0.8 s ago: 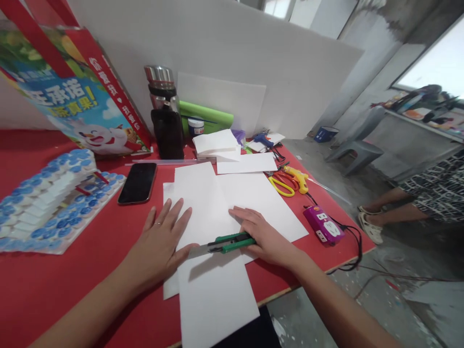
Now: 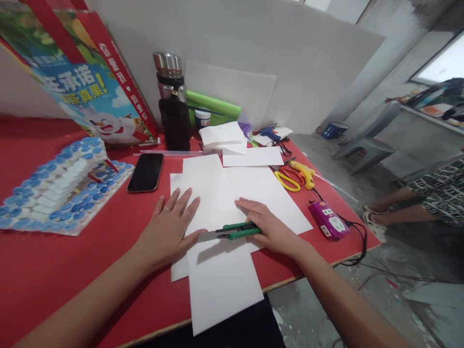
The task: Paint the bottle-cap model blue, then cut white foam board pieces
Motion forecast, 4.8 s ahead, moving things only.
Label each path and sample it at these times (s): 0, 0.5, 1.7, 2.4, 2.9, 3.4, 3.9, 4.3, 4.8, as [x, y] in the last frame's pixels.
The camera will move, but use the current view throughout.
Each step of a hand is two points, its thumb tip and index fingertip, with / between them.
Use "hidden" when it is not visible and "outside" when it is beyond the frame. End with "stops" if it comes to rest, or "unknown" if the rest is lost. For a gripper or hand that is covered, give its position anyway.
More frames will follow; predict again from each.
green utility knife: [236, 231] [235, 229] [252, 173] [260, 182] [247, 172] [239, 173] [235, 172] [230, 170] [228, 171]
left hand: [203, 228]/[198, 201] [208, 224]/[200, 200] [223, 189]/[219, 176] [224, 186]/[218, 179] [229, 186]/[221, 177] [221, 183]/[221, 177] stops
right hand: [247, 231]/[251, 234] [247, 231]/[249, 233] [257, 186]/[256, 184] [252, 184]/[259, 180] [251, 187]/[243, 172] [246, 186]/[236, 169] [240, 186]/[231, 175] [236, 184]/[229, 176] [234, 184]/[229, 178]

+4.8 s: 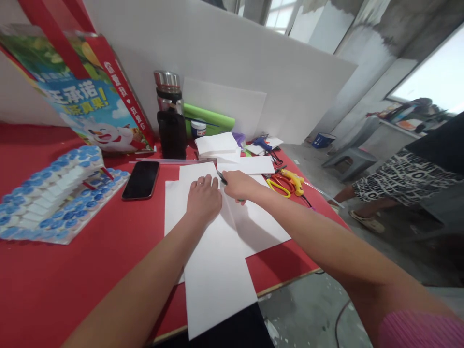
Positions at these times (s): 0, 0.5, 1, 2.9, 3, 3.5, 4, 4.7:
green utility knife: [223, 179] [232, 201] [257, 270] [324, 172] [288, 171] [257, 169] [268, 161] [262, 165]
stacked white foam board rectangles: [257, 224] [257, 224] [257, 224] [259, 165] [232, 175] [199, 166] [215, 212] [205, 195]
left hand: [218, 190]/[217, 182] [218, 189]/[217, 180] [218, 188]/[219, 180] [172, 168]/[195, 169] [163, 165]/[197, 173] [180, 184]/[182, 173] [145, 168]/[181, 175] [167, 184]/[170, 174]
right hand: [228, 192]/[223, 186] [242, 215]/[234, 206] [288, 338]/[255, 265] [302, 180]/[310, 183] [270, 177]/[277, 178] [245, 170]/[248, 176] [252, 169]/[253, 173] [246, 175]/[248, 175]

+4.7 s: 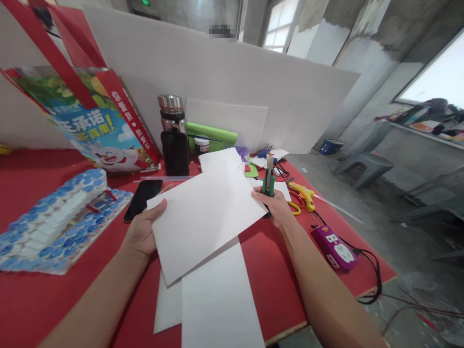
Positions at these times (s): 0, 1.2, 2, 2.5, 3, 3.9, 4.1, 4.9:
green utility knife: [268, 182] [279, 190] [297, 166] [300, 139] [293, 135] [276, 125] [281, 125] [327, 133]
stacked white foam board rectangles: [209, 215] [241, 157] [255, 131] [257, 115] [252, 121] [238, 122] [242, 122] [283, 109]
left hand: [169, 204]/[173, 193] [149, 190]/[173, 188] [154, 192]/[174, 189] [158, 195]/[174, 190] stops
right hand: [251, 193]/[253, 192] [263, 183]/[273, 187] [276, 166]/[284, 171] [279, 139]/[288, 145] [275, 138]/[281, 142] [263, 134]/[266, 133] [268, 134]/[271, 134] [305, 136]/[313, 137]

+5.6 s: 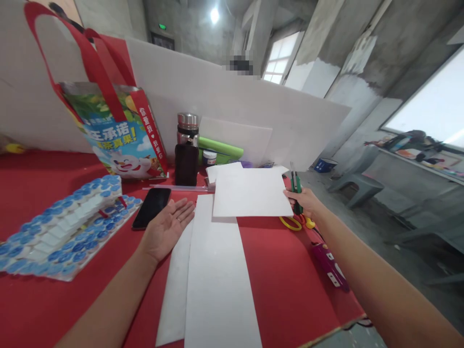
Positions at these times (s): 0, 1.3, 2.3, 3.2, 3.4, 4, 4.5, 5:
green utility knife: [296, 189] [210, 171] [235, 218] [242, 227] [240, 233] [285, 222] [262, 224] [269, 217]
long white foam board strip: [219, 263] [219, 263] [219, 263] [219, 263] [241, 287] [236, 258] hidden hidden
stacked white foam board rectangles: [250, 192] [236, 212] [231, 208] [234, 201] [230, 204] [267, 180] [255, 198] [256, 223]
left hand: [174, 203]/[186, 200] [178, 205]/[187, 200] [172, 201]/[185, 200] [216, 233]/[205, 209] [220, 235]/[213, 219] [212, 231]/[206, 214] unknown
right hand: [280, 192]/[286, 192] [220, 171]/[207, 170] [250, 220]/[236, 210] [250, 227]/[244, 215] [251, 227]/[242, 218] [288, 212]/[283, 203] [272, 220]/[263, 209] [256, 228]/[261, 232]

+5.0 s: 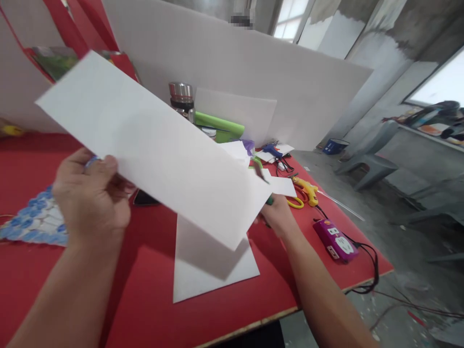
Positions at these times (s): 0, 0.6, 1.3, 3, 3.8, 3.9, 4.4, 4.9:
green utility knife: [267, 193] [310, 182] [242, 205] [284, 182] [286, 175] [279, 183] [258, 195] [291, 180]
long white foam board strip: hidden [232, 181] [231, 185] [213, 180] [213, 180] [213, 180] [213, 180] [226, 186]
stacked white foam board rectangles: [254, 198] [239, 209] stops
wide white foam board sheet: [212, 253] [212, 253] [212, 253] [222, 219] [222, 241] [217, 264] [210, 270] [210, 268]
right hand: [253, 204]/[259, 208] [288, 182]/[293, 183] [240, 211]/[243, 199] [259, 187]/[271, 199] [272, 177]/[264, 189] [262, 184]/[264, 189] [248, 198]/[253, 192] [278, 184]/[278, 187]

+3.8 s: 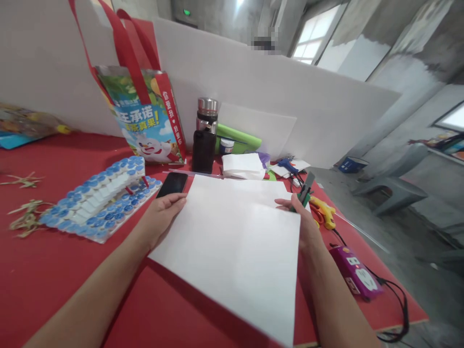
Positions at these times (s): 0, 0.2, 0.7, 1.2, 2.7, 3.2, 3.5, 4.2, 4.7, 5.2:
green utility knife: [305, 193] [297, 200] [273, 210] [308, 198] hidden [336, 202] [321, 175] [278, 158] [241, 148] [228, 158]
long white foam board strip: [239, 189] [239, 189] [239, 189] [248, 199] hidden [247, 164] [209, 144] [189, 151] [164, 155] [149, 156]
wide white foam board sheet: [236, 253] [228, 277] [220, 282] stops
left hand: [194, 202]/[191, 197] [202, 214]/[202, 209] [201, 216]/[205, 209] [202, 215]/[206, 211] [207, 218]/[208, 210] [205, 218]/[208, 213] [194, 210]/[193, 199] [173, 203]/[164, 184] [172, 208]/[162, 186] [174, 210]/[164, 186]
right hand: [291, 193]/[280, 204] [279, 199]/[279, 203] [263, 212]/[267, 206] [295, 201]/[294, 203] unknown

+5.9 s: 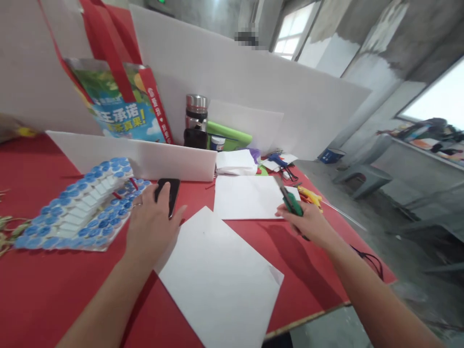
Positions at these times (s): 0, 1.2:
green utility knife: [291, 201] [324, 196]
stacked white foam board rectangles: [248, 197] [269, 187]
wide white foam board sheet: [218, 276] [233, 275]
left hand: [180, 204]/[166, 184] [214, 293]/[208, 247]
right hand: [276, 213]/[279, 213] [308, 203]/[323, 205]

